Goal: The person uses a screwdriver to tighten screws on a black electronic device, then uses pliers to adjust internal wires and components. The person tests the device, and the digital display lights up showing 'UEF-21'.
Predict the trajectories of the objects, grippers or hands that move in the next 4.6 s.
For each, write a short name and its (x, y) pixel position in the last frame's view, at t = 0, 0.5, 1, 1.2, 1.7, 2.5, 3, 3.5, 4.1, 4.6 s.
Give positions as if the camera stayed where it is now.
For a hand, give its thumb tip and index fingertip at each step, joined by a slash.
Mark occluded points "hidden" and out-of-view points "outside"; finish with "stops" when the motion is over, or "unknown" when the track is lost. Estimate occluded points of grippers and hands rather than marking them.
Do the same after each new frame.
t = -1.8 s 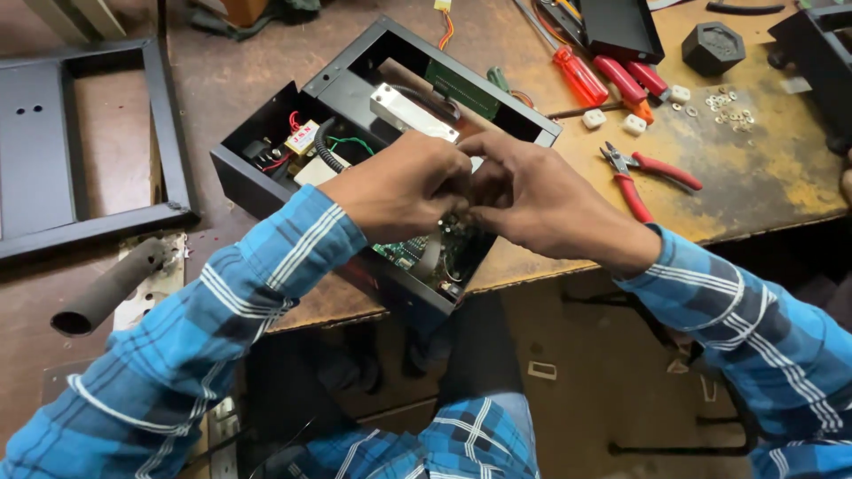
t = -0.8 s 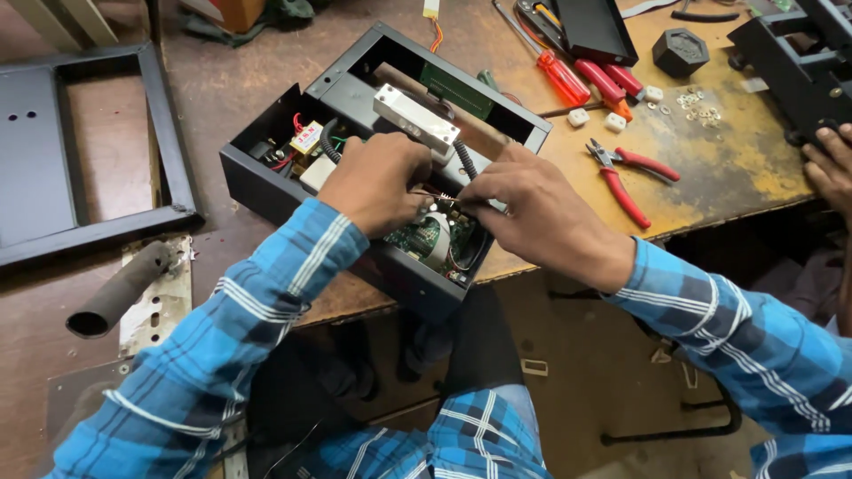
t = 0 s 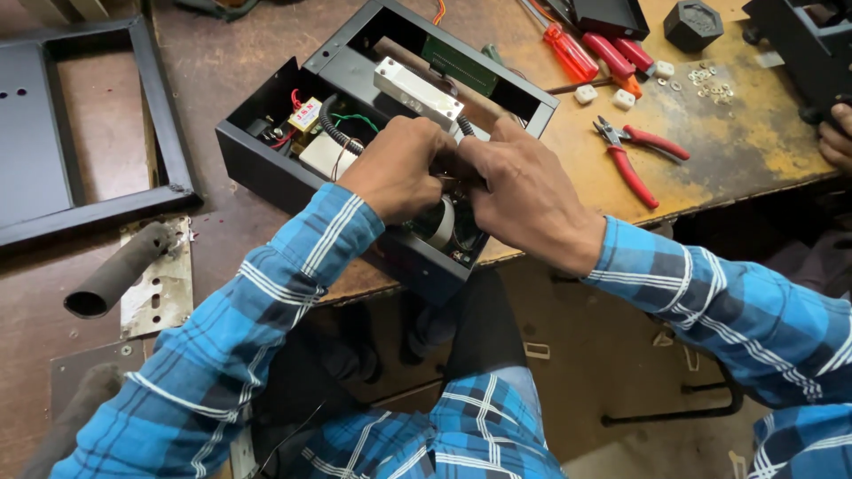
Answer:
left hand: (438, 179)/(458, 164) (460, 186)/(464, 165) (461, 198)/(454, 183) (462, 196)/(458, 184) (455, 194)/(464, 184) (457, 202)/(463, 192) (455, 196)/(464, 190) (443, 201)/(442, 192) (458, 195)/(462, 193) (461, 194)/(463, 190)
right hand: (480, 187)/(470, 169) (485, 185)/(469, 157) (487, 191)/(477, 179) (490, 193)/(471, 183) (578, 202)/(565, 184) (587, 229)/(581, 220) (600, 259)/(594, 252) (601, 290)/(596, 288) (591, 307)/(583, 308) (588, 309)/(580, 312)

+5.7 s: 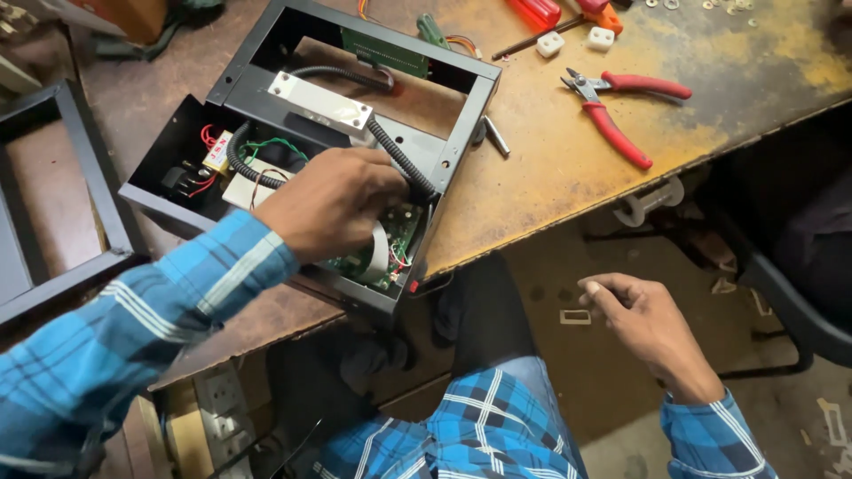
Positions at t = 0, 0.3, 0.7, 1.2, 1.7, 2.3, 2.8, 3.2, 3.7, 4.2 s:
thin wires with white connector: hidden (401, 190) (388, 184) (369, 175) hidden hidden hidden hidden hidden hidden
left hand: (380, 210)/(401, 196) (396, 190)/(402, 178) (391, 195)/(401, 183) (357, 182)/(374, 159) (390, 198)/(396, 190) (378, 205)/(384, 198) (366, 193)/(377, 190) (368, 196)/(380, 191) (373, 183)/(384, 188) (374, 184)/(376, 194)
right hand: (591, 289)/(583, 288) (587, 286)/(579, 288) (585, 284)/(577, 286) (610, 307)/(597, 304) (579, 316)/(570, 320) (572, 327)/(569, 334) (572, 330)/(571, 333) (571, 332)/(571, 337) (570, 334)/(569, 342) (568, 333)/(566, 334)

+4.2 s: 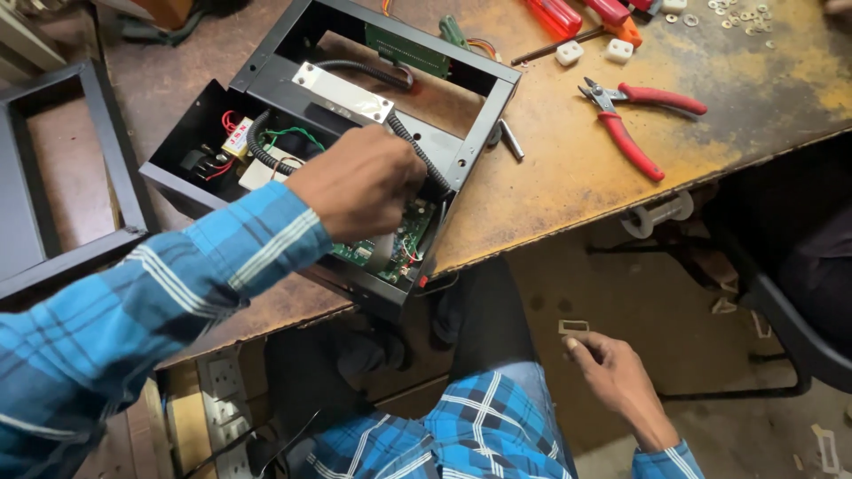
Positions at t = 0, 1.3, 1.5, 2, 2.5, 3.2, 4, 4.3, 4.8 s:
thin wires with white connector: hidden (358, 173) (358, 173) (358, 173) (358, 173) (388, 165) (382, 153) (393, 160) (423, 173)
left hand: (391, 187)/(392, 197) (316, 190)/(315, 170) (255, 238)/(245, 223) (255, 283)/(247, 271) (273, 261)/(260, 243) (374, 169)/(362, 171) (374, 176)/(368, 133) (374, 185)/(373, 131) (415, 194)/(417, 174)
right hand: (572, 343)/(569, 343) (582, 303)/(575, 300) (594, 230)/(585, 220) (359, 130)/(351, 113) (422, 148)/(407, 144) (464, 174)/(457, 158) (400, 167)/(381, 140) (404, 171)/(398, 147) (436, 183)/(423, 165)

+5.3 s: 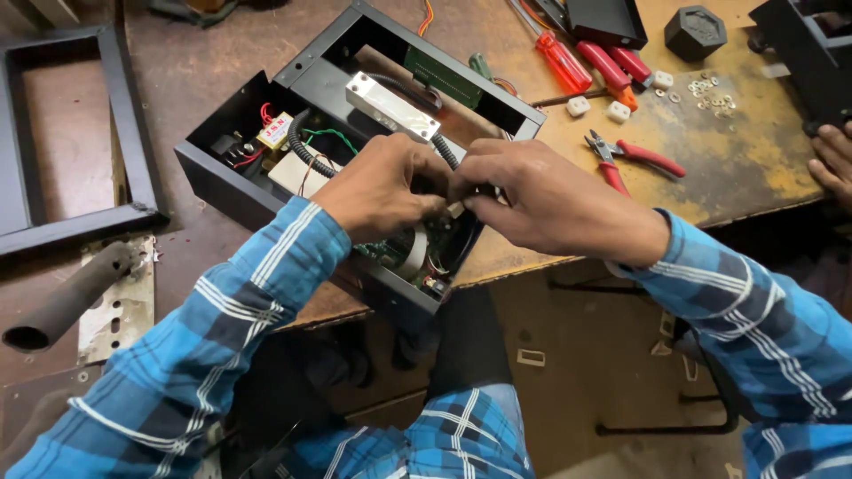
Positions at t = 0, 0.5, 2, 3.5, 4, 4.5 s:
thin wires with white connector: (455, 209) (452, 204) (418, 193) (443, 204) (444, 210) (442, 212)
left hand: (443, 208)/(454, 196) (445, 203)/(450, 197) (397, 249)/(387, 250) (401, 264)/(396, 259) stops
right hand: (474, 202)/(456, 194) (469, 211)/(453, 191) (467, 198)/(462, 204) (464, 221)/(453, 213) stops

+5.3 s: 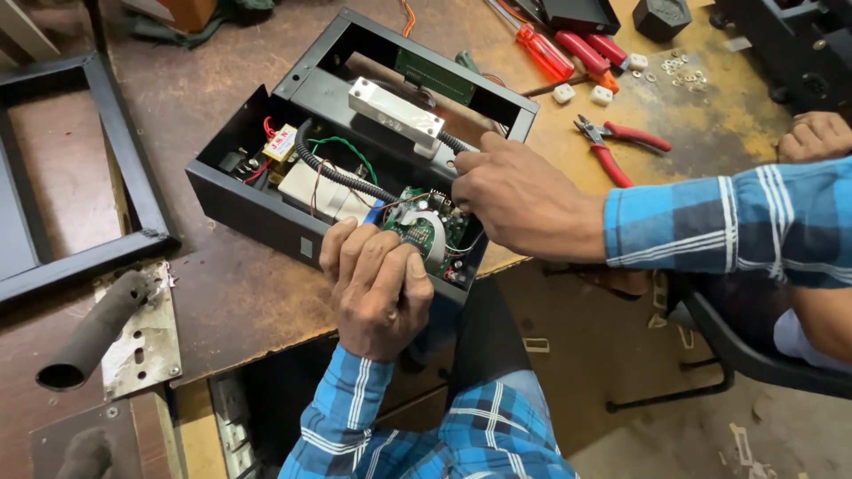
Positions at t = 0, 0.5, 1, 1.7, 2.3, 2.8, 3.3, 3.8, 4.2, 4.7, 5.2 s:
black electronic scale chassis: (366, 162) (366, 162) (366, 162) (366, 162) (366, 162) (366, 162) (366, 162) (366, 162) (398, 171) (366, 141) (382, 142)
thin wires with white connector: (453, 206) (454, 201) (451, 199) (451, 199) (451, 205) (465, 157) stops
left hand: (417, 255)/(414, 250) (418, 256)/(416, 251) (417, 254)/(416, 251) (421, 256)/(419, 251) (419, 255)/(414, 245) (416, 260)/(413, 249) (410, 218)/(407, 207) (362, 235)/(348, 214) (287, 217)/(303, 220) (327, 211)/(341, 202) (358, 217)/(364, 205)
right hand: (474, 204)/(478, 210) (484, 198)/(479, 197) (484, 206)/(480, 196) (475, 199)/(479, 201) (472, 201)/(467, 193) (456, 179)/(452, 177) (475, 229)/(463, 207) (512, 157)/(505, 133) (522, 166)/(528, 115) (489, 107)/(490, 84) (505, 124)/(478, 142)

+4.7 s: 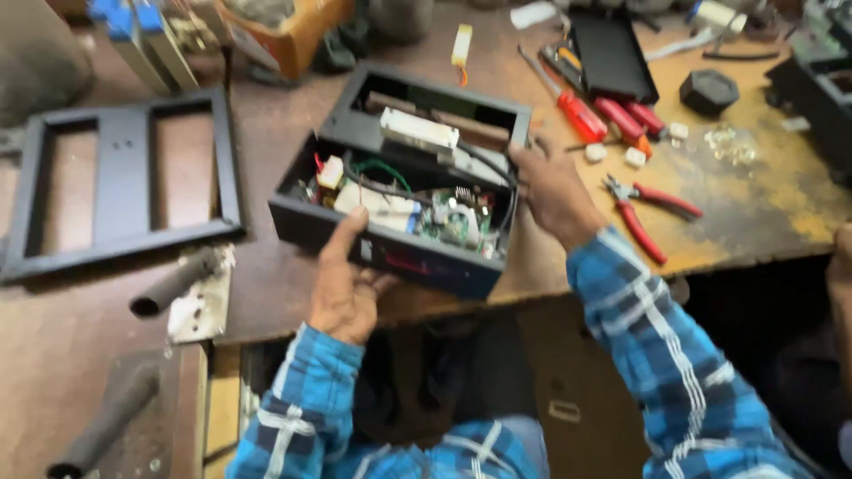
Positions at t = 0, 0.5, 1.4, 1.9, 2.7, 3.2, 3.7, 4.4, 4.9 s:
black electronic scale chassis: (406, 176) (418, 177) (424, 182) (417, 185) (422, 184) stops
left hand: (358, 222)/(375, 220) (380, 229)/(393, 225) (340, 238)/(374, 233) (342, 238)/(366, 235) (341, 247)/(375, 235) (343, 247)/(376, 236) (347, 246)/(371, 235) stops
right hand: (514, 154)/(521, 137) (525, 169)/(503, 184) (547, 246)/(514, 248) (516, 273)/(548, 243) (516, 274)/(513, 254) (517, 274)/(512, 254) (517, 275)/(516, 252) (517, 272)/(528, 240) (518, 273)/(534, 240)

